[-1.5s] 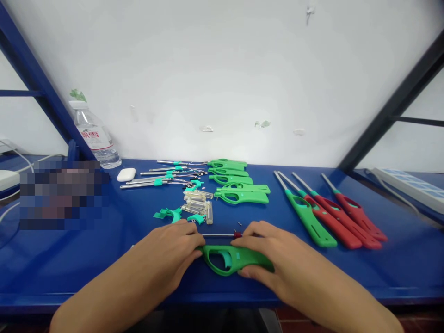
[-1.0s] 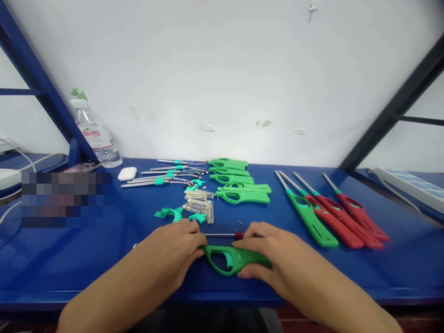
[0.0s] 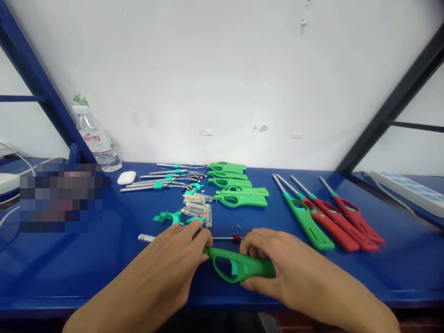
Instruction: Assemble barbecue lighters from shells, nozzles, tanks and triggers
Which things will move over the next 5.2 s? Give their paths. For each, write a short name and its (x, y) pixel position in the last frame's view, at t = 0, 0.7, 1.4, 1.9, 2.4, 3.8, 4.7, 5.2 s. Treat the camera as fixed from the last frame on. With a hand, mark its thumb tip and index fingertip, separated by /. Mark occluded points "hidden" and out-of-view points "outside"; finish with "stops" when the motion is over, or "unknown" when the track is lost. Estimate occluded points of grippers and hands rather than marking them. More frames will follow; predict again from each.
assembled green barbecue lighter: (230, 263) (247, 250) (242, 240) (248, 252) (249, 245) (290, 274) (223, 224) (203, 223)
left hand: (192, 256)/(213, 255) (210, 234)/(220, 230) (202, 225)/(223, 220) (219, 242)/(232, 245) (220, 235)/(230, 227) (264, 301)/(260, 311) (200, 226)/(217, 218) (206, 231)/(215, 209)
right hand: (248, 283)/(243, 263) (261, 266)/(248, 236) (250, 252)/(244, 232) (257, 265)/(248, 237) (258, 230)/(245, 222) (297, 215)/(338, 244) (264, 231)/(259, 228) (254, 206)/(246, 214)

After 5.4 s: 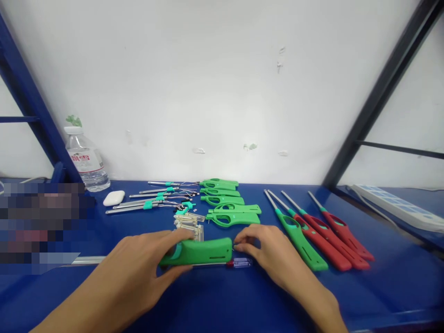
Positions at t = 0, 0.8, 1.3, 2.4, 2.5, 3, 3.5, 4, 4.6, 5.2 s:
assembled green barbecue lighter: (185, 252) (200, 291) (201, 290) (202, 284) stops
small screwdriver with purple and red handle: (227, 264) (227, 264) (227, 264) (227, 264) (227, 264) (227, 264) (227, 264) (226, 262) (245, 238) (263, 237)
left hand: (185, 262)/(194, 239) (188, 303)/(207, 278) (199, 303)/(209, 279) (205, 294)/(214, 266) (204, 294)/(213, 270) (204, 292)/(211, 272) (205, 292)/(211, 274) (207, 294)/(212, 273) (207, 293)/(213, 272) (210, 293)/(215, 266)
right hand: (237, 244)/(234, 247) (234, 243)/(234, 250) (236, 240)/(234, 247) (241, 265)/(239, 274) (239, 264)/(238, 273) (235, 265)/(238, 274) (238, 269)/(240, 276) (237, 261)/(237, 266) (256, 239)/(256, 237) (270, 221)/(261, 209)

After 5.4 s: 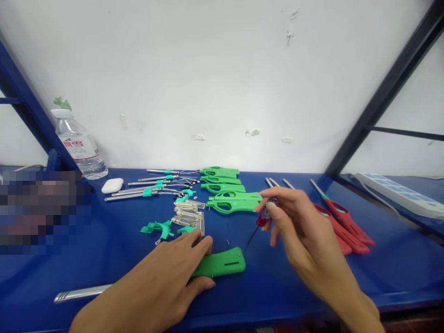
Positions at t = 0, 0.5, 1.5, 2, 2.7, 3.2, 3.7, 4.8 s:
small screwdriver with purple and red handle: (261, 222) (252, 228) (257, 229) (262, 233) (259, 234) (264, 235) (260, 237) (260, 231)
right hand: (267, 209)/(258, 196) (253, 218)/(245, 207) (259, 215)/(251, 207) (248, 220)/(260, 230) (265, 211)/(247, 232) (264, 213)/(257, 229) (256, 208)/(269, 228) (268, 207)/(256, 224)

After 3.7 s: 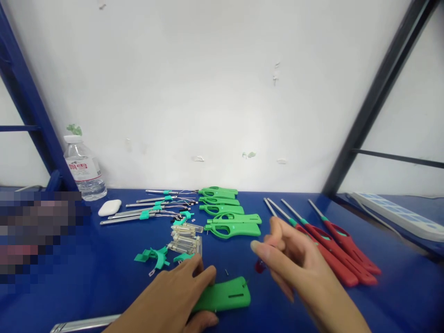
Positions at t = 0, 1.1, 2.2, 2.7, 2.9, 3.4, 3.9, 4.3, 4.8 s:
assembled green barbecue lighter: (207, 299) (206, 298) (207, 299) (210, 294) (212, 298) (287, 228) (287, 239) (277, 243) (271, 238)
small screwdriver with purple and red handle: (260, 266) (260, 260) (264, 243) (239, 249) stops
left hand: (208, 314)/(217, 280) (212, 309)/(220, 281) (211, 310)/(219, 282) (205, 307)/(216, 283) (200, 309)/(216, 289) (198, 259)/(221, 260) (174, 239)/(181, 240) (151, 231)/(157, 231) (138, 223)/(141, 212)
right hand: (254, 235)/(268, 256) (265, 235)/(256, 251) (269, 222)/(283, 240) (250, 255)/(255, 255) (243, 271)/(241, 270) (286, 245)/(296, 267) (290, 242)/(305, 266) (276, 234)/(283, 246) (247, 235)/(243, 227)

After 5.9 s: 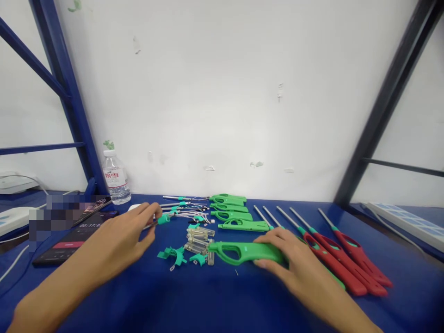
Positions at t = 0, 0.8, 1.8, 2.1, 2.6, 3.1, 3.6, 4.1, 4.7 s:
green lighter shell half with inner ribs: (248, 254) (225, 279) (235, 305) (232, 295) stops
green lighter shell cover half: (248, 249) (257, 245) (250, 248) stops
metal nozzle with teal collar and wires: (163, 219) (179, 258) (181, 256) (187, 264) (199, 267) (184, 273) (183, 268) (188, 271) (184, 281)
left hand: (152, 227)/(155, 225) (166, 261)/(175, 267) (166, 262)/(187, 249) (173, 268)/(193, 260) (185, 277)/(199, 261) (174, 272)/(179, 281) (175, 267)/(180, 277) (179, 272)/(189, 277) (172, 283)/(177, 290)
right hand: (258, 258)/(253, 248) (262, 245)/(262, 232) (260, 317)/(251, 296) (248, 300)/(244, 276) (244, 271)/(238, 263) (250, 260)/(238, 257) (245, 283)/(239, 270) (241, 275)/(241, 282) (237, 291)/(236, 292)

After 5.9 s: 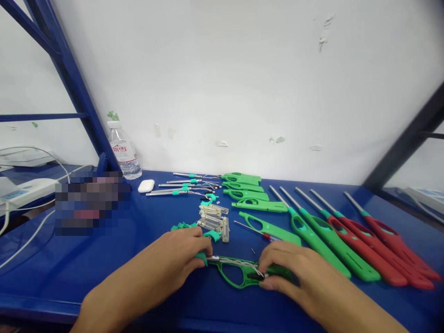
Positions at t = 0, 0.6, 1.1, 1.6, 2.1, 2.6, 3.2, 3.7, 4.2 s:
teal plastic trigger: (213, 236) (213, 236) (213, 236) (213, 236) (213, 236) (213, 236) (214, 235) (220, 235) (242, 267)
left hand: (202, 261)/(209, 267) (203, 255)/(210, 270) (206, 262)/(216, 272) (206, 257)/(215, 266) (207, 259)/(213, 271) (204, 265)/(218, 259) (201, 231)/(210, 232) (207, 231)/(215, 235) (229, 258)/(236, 270)
right hand: (260, 282)/(261, 281) (261, 279)/(264, 279) (261, 278)/(264, 278) (262, 278)/(265, 278) (261, 277)/(265, 278) (260, 278)/(265, 280) (262, 280)/(264, 280) (261, 271)/(263, 277) (261, 269)/(262, 275)

